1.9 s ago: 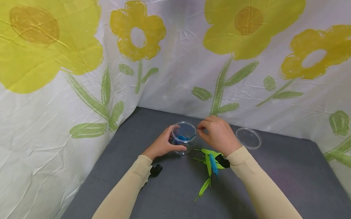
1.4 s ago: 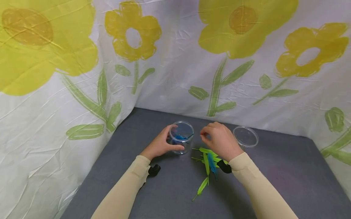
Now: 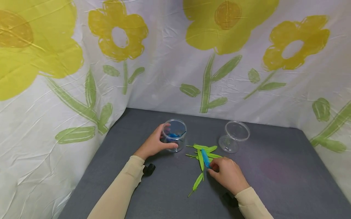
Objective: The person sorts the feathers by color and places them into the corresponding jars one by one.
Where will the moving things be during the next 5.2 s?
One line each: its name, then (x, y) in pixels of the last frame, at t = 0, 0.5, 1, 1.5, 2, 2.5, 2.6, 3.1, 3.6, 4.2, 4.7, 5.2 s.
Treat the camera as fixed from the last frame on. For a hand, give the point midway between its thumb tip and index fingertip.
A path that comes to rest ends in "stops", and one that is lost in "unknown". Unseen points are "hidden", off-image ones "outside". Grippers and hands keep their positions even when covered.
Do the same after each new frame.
blue feather: (206, 159) (206, 159) (206, 159) (206, 159) (206, 161) (206, 159) (205, 159) (206, 159) (203, 155) (203, 141) (191, 130) (179, 128)
right hand: (205, 169) (207, 171) (208, 172) (209, 171) (211, 171) (211, 170) (211, 170) (211, 170) (210, 166) (211, 151) (200, 136) (186, 131)

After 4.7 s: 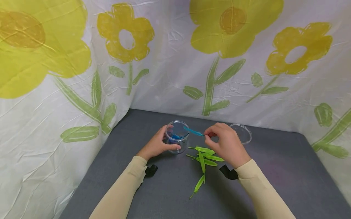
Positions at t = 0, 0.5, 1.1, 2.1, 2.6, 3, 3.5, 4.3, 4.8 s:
blue feather: (194, 132) (182, 130) (178, 134) (177, 137) (177, 137) (177, 137) (177, 137) hidden hidden
left hand: (173, 135) (173, 135) (173, 135) (173, 135) (173, 135) (172, 136) (167, 134) (197, 159) (207, 175)
right hand: (203, 137) (189, 132) (182, 130) (206, 132) (240, 132) (242, 130) (238, 131) (235, 133) (235, 133)

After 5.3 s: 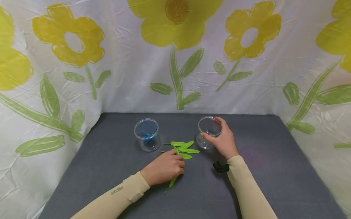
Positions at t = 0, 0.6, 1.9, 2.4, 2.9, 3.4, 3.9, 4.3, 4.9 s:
green feather: (177, 152) (176, 152) (202, 125) (203, 128) (204, 130) (203, 137) stops
left hand: (179, 170) (180, 154) (199, 118) (200, 121) (201, 124) (194, 129) (173, 156) (167, 179) (166, 191)

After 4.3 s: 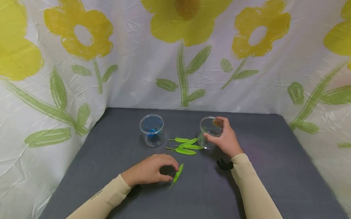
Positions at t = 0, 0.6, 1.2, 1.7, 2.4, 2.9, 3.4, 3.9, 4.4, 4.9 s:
green feather: (178, 174) (179, 173) (178, 180) (180, 182) (187, 176) (197, 148) (208, 121) (210, 126) (207, 134) (207, 134)
left hand: (173, 175) (171, 186) (175, 187) (177, 185) (185, 176) (196, 143) (208, 116) (211, 120) (207, 123) (191, 133)

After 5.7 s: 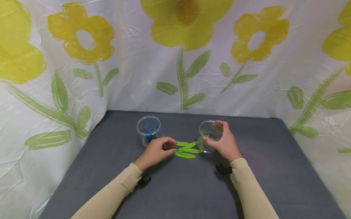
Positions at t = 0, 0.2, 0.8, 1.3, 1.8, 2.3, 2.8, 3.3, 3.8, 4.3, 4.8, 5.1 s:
green feather: (192, 151) (192, 151) (192, 151) (192, 150) (191, 149) (189, 140) (192, 125) (201, 128) (205, 127) (208, 130) (209, 136) (209, 136)
left hand: (174, 147) (174, 148) (176, 149) (175, 150) (175, 150) (176, 137) (175, 123) (186, 124) (191, 124) (197, 126) (197, 131) (186, 133)

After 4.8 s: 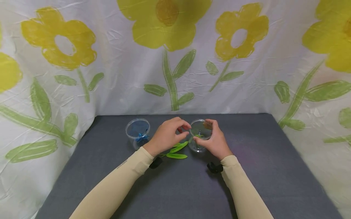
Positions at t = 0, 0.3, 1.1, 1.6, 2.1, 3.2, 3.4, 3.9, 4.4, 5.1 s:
green feather: (177, 156) (177, 156) (177, 156) (177, 156) (175, 155) (177, 143) (177, 141) (178, 133) (183, 127) (190, 127)
left hand: (186, 131) (175, 134) (157, 153) (156, 154) (156, 154) (157, 150) (158, 148) (157, 139) (162, 132) (170, 128)

